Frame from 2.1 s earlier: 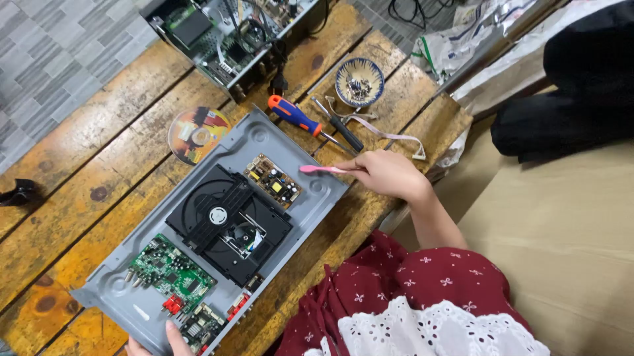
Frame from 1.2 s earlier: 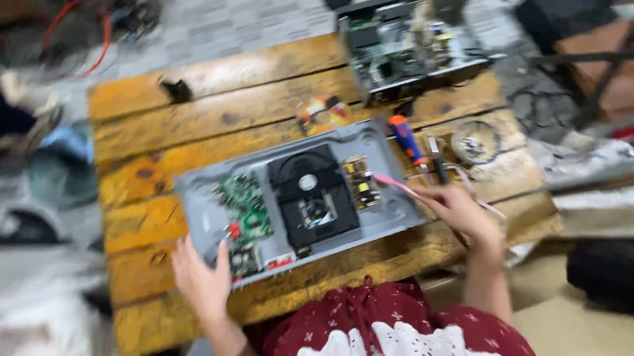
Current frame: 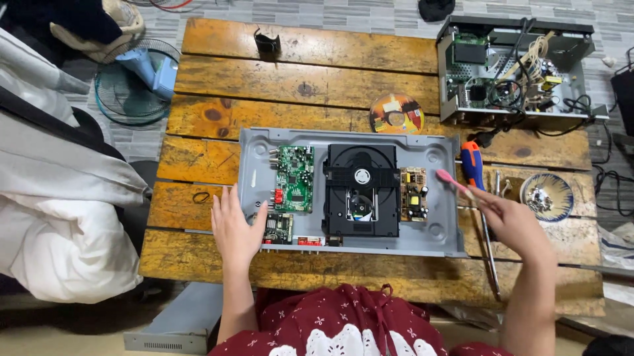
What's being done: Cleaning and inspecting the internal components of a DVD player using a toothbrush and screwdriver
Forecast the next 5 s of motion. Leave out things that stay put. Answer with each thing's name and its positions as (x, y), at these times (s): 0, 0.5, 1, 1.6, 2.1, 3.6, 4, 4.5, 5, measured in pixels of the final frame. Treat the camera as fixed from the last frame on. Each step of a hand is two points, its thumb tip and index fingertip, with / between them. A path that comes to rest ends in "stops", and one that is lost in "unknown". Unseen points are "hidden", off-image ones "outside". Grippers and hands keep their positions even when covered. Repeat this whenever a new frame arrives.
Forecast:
pink toothbrush: (467, 193) (464, 205) (466, 223) (469, 218) (463, 229) (464, 227) (455, 201) (445, 186) (448, 180)
right hand: (481, 208)/(473, 193) (475, 221)/(469, 208) (480, 236)/(471, 225) (479, 228)/(475, 225) (473, 238)/(461, 227) (479, 235)/(471, 227) (465, 208)/(463, 198) (452, 196)/(453, 181) (456, 193)/(454, 177)

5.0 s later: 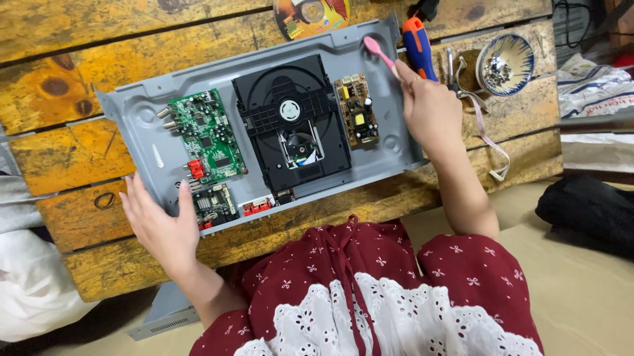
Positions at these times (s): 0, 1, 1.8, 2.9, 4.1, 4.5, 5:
pink toothbrush: (395, 70) (418, 79) (425, 143) (164, 117) (148, 65) (211, 30) (197, 54)
left hand: (186, 184)/(138, 174) (188, 183)/(139, 173) (189, 192)/(138, 187) (162, 209)/(157, 201) (193, 180)/(163, 160) (186, 170)/(181, 164) (200, 172)/(187, 151)
right hand: (407, 85)/(402, 64) (433, 86)/(425, 78) (443, 147)/(431, 143) (181, 107)/(140, 117) (185, 63)/(143, 62) (233, 32)/(192, 20) (222, 48)/(188, 44)

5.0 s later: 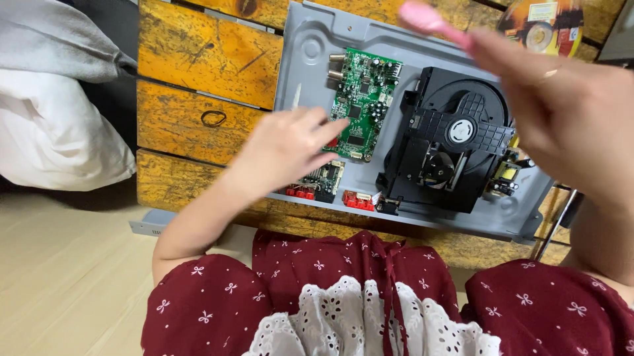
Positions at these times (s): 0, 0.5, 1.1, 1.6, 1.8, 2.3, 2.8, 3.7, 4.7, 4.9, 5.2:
pink toothbrush: (477, 47) (335, 131) (324, 130) (324, 147) (329, 89) (317, 154) (315, 192) (312, 117) (294, 112) (307, 57) (292, 129)
left hand: (334, 144)/(341, 116) (267, 30)/(271, 23) (264, 32)/(272, 23) (263, 32)/(272, 29) (263, 33)/(275, 36) (259, 36)/(269, 34) (263, 36)/(273, 39) (260, 38)/(271, 47) (261, 40)/(269, 40) (261, 41)/(271, 41) (260, 44)/(269, 54)
right hand: (513, 62)/(485, 33) (367, 131)/(307, 108) (346, 123)/(281, 112) (347, 139)/(303, 131) (363, 90)/(316, 72) (336, 149)/(301, 128) (338, 198)/(295, 172) (320, 106)/(343, 91) (296, 126)/(308, 104) (290, 127)/(302, 105) (296, 122)/(296, 98)

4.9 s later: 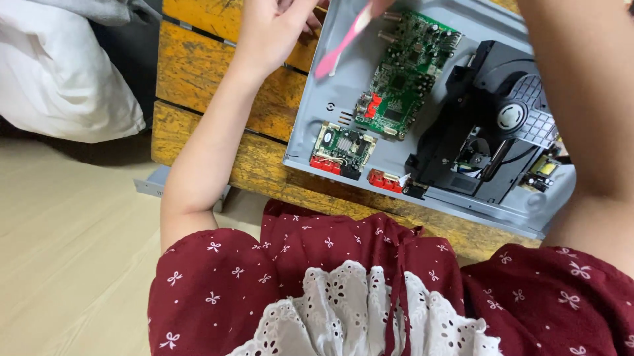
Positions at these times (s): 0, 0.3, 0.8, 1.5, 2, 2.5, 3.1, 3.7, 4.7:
pink toothbrush: (363, 20) (329, 99) (494, 11) (558, 202) (563, 199) (526, 130) (511, 130) (456, 196) (490, 205)
left hand: outside outside/(321, 10) (359, 32)/outside (389, 104)/(408, 45) (387, 99)/(409, 43) outside outside outside outside
right hand: (328, 96)/(345, 74) (334, 92)/(339, 66) (524, 37)/(524, 33) (556, 218)/(562, 202) (559, 211)/(574, 198) (524, 164)/(530, 136) (505, 166)/(515, 132) (478, 222)/(472, 197) (505, 233)/(500, 208)

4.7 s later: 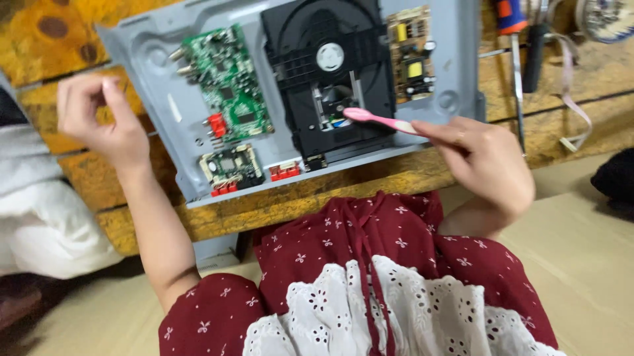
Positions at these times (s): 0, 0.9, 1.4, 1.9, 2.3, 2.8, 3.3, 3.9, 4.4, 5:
pink toothbrush: (405, 127) (450, 88) (409, 103) (404, 112) (410, 110) (404, 100) (379, 108) (385, 103) (383, 104) (401, 100)
left hand: (111, 77)/(119, 82) (300, 147)/(325, 53) (332, 170)/(329, 102) (351, 165)/(328, 105) (353, 166)/(330, 106) (357, 165)/(335, 105) (356, 162)/(331, 105) (353, 164)/(332, 105) stops
right hand: (439, 141)/(415, 123) (481, 119)/(459, 88) (460, 112)/(426, 86) (451, 128)/(418, 107) (444, 137)/(424, 108) (423, 120)/(410, 113) (415, 116)/(396, 102) (414, 114)/(397, 98) (412, 122)/(396, 105) (429, 108)/(420, 93)

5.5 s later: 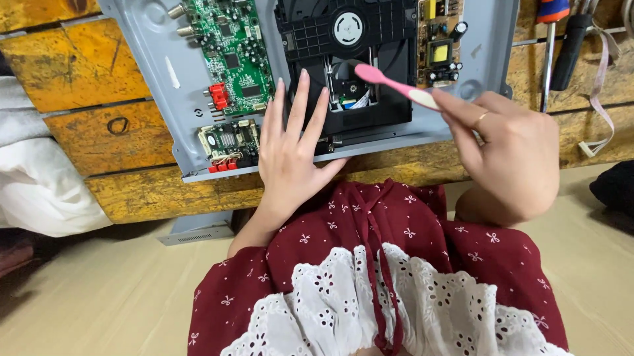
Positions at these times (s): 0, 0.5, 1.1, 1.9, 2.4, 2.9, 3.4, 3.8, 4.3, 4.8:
pink toothbrush: (422, 98) (400, 74) (555, 74) (537, 80) (450, 100) (434, 105) (412, 100) (468, 85) (461, 76) (455, 67)
black disc drive mechanism: (349, 51) (349, 51) (339, 59) (304, 77) (288, 83) (309, 84) (318, 85) (314, 82) (331, 78) (318, 67)
left hand: (350, 153)/(329, 91) (352, 153)/(327, 90) (344, 130)/(345, 83) (304, 131)/(294, 38) (213, 112)/(239, 73) (233, 117)/(285, 73) (247, 117)/(292, 79) (247, 115)/(299, 79) (269, 108)/(319, 67) (257, 89)/(295, 47)
right hand: (448, 100)/(439, 87) (426, 79)/(418, 69) (545, 97)/(561, 73) (527, 102)/(538, 79) (456, 117)/(457, 95) (419, 125)/(424, 80) (371, 138)/(395, 138) (413, 100)/(425, 121) outside/(471, 6) (432, 90)/(450, 60)

